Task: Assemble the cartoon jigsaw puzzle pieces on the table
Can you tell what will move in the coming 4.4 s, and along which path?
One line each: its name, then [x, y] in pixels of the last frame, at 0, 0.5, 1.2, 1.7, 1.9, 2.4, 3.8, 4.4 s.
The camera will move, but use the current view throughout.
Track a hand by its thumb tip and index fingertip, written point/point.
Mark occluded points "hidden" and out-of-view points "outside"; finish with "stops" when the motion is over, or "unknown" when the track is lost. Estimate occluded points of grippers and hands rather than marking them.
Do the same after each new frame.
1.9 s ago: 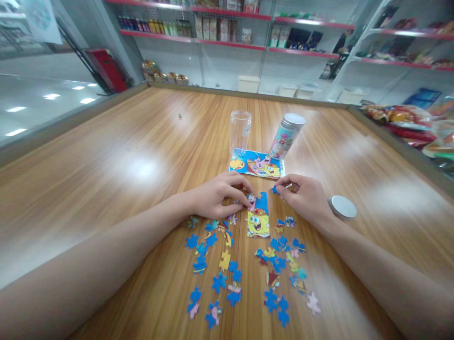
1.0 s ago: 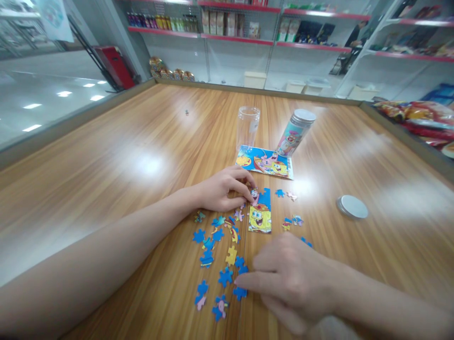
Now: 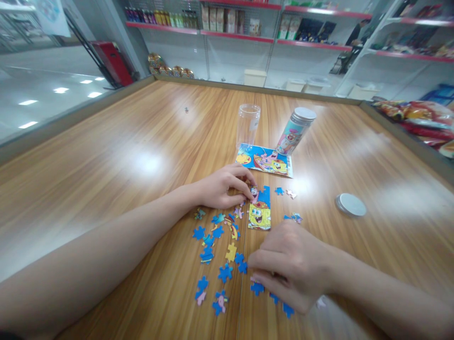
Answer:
plain blue puzzle piece: [226, 273] [226, 273] [226, 273] [226, 273] [226, 273] [221, 276] [222, 282] hidden
blue edge puzzle piece: [207, 255] [207, 255] [207, 255] [207, 255] [207, 255] [207, 255] [207, 255] [212, 270]
right hand: [263, 277]/[257, 276] [268, 290]/[271, 278] [261, 278]/[268, 274] [250, 296]/[245, 289] [238, 318]/[243, 311] [228, 311]/[236, 303] [221, 268]/[224, 254] [225, 270]/[222, 270]

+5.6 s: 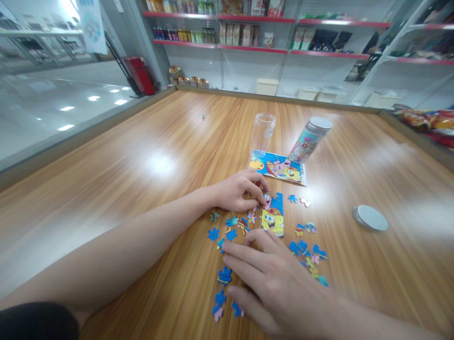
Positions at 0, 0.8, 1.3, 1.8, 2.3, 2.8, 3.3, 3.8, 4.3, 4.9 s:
blue puzzle piece with yellow-green tip: [222, 245] [227, 253] [228, 256] [228, 256] [231, 261] [232, 262] hidden hidden hidden hidden
blue puzzle piece with orange edge: [231, 235] [231, 235] [231, 242] [233, 245] [230, 247] [230, 247] [228, 246] [227, 250] stops
right hand: [231, 292]/[222, 265] [239, 275]/[230, 262] [241, 277]/[231, 262] [244, 270]/[235, 260] [240, 277]/[231, 262] [240, 277]/[233, 264] [240, 277]/[229, 257] [238, 279]/[230, 268] [238, 281]/[226, 264] [247, 285]/[232, 272]

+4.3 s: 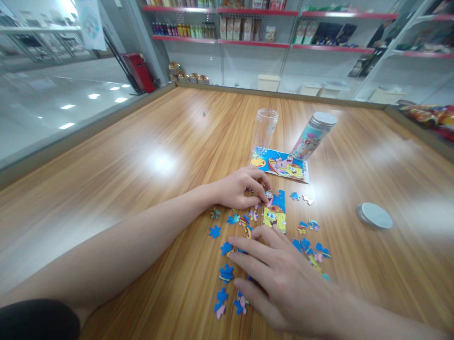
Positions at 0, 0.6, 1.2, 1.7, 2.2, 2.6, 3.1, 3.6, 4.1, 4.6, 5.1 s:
yellow puzzle piece: hidden hidden hidden hidden [251, 253] [251, 258] [251, 263] stops
orange-striped puzzle piece: hidden [248, 233] [248, 233] [248, 233] [248, 233] [248, 233] [245, 245] [247, 246] stops
red and blue striped puzzle piece: [245, 221] [245, 221] [245, 221] [245, 221] [245, 221] [245, 221] [245, 221] [243, 226] [245, 232] stops
left hand: [260, 200]/[270, 206] [260, 199]/[270, 206] [261, 199]/[270, 206] [262, 200]/[271, 206] [260, 200]/[270, 207] [261, 197]/[271, 203] [262, 197]/[269, 200] [261, 198]/[268, 203] [253, 173]/[258, 173] [239, 166]/[244, 167] [245, 174]/[249, 177]
right hand: [240, 279]/[228, 262] [249, 283]/[234, 270] [230, 290]/[229, 251] [230, 293]/[227, 257] [262, 277]/[258, 278] [257, 275]/[249, 273] [257, 261]/[247, 257] [248, 266]/[237, 239] [260, 248]/[251, 237] [296, 208]/[292, 210] [278, 216]/[278, 189]

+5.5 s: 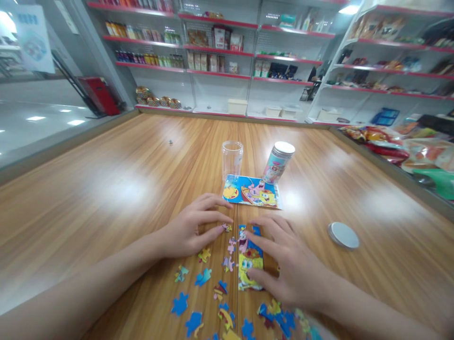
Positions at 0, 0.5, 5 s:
round silver lid: [344, 235] [344, 235] [307, 202]
left hand: [222, 228]/[235, 224] [225, 228]/[236, 206] [238, 187]/[234, 173]
right hand: [256, 265]/[247, 237] [271, 215]/[266, 197] [302, 202]/[299, 193]

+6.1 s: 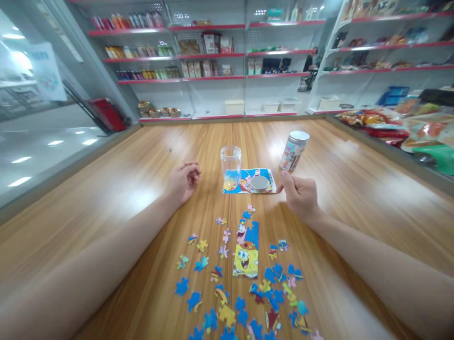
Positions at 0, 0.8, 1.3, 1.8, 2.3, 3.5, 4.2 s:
left hand: [197, 166]/[198, 167] [228, 219]/[240, 210] [206, 186]/[204, 188] [219, 200]/[217, 203] [220, 206]/[202, 218] [222, 215]/[222, 219] [219, 207]/[206, 210]
right hand: [282, 176]/[278, 193] [249, 242]/[248, 244] [264, 193]/[262, 191] [265, 200]/[258, 203] unknown

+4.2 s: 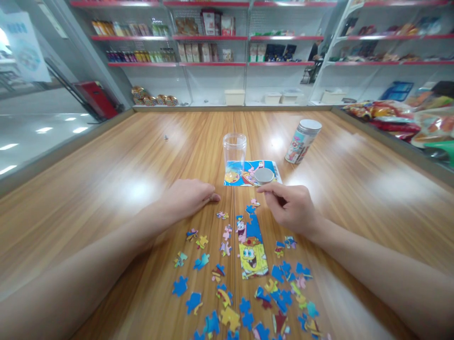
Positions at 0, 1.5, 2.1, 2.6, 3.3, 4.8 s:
left hand: [219, 200]/[205, 203] [232, 234]/[229, 227] [234, 231]/[231, 222] [228, 230]/[230, 225] [230, 235]/[230, 224] [235, 238]/[230, 226]
right hand: [269, 195]/[260, 194] [256, 232]/[267, 238] [256, 231]/[266, 237] [255, 232]/[252, 233] [256, 231]/[253, 233] [260, 231]/[240, 232]

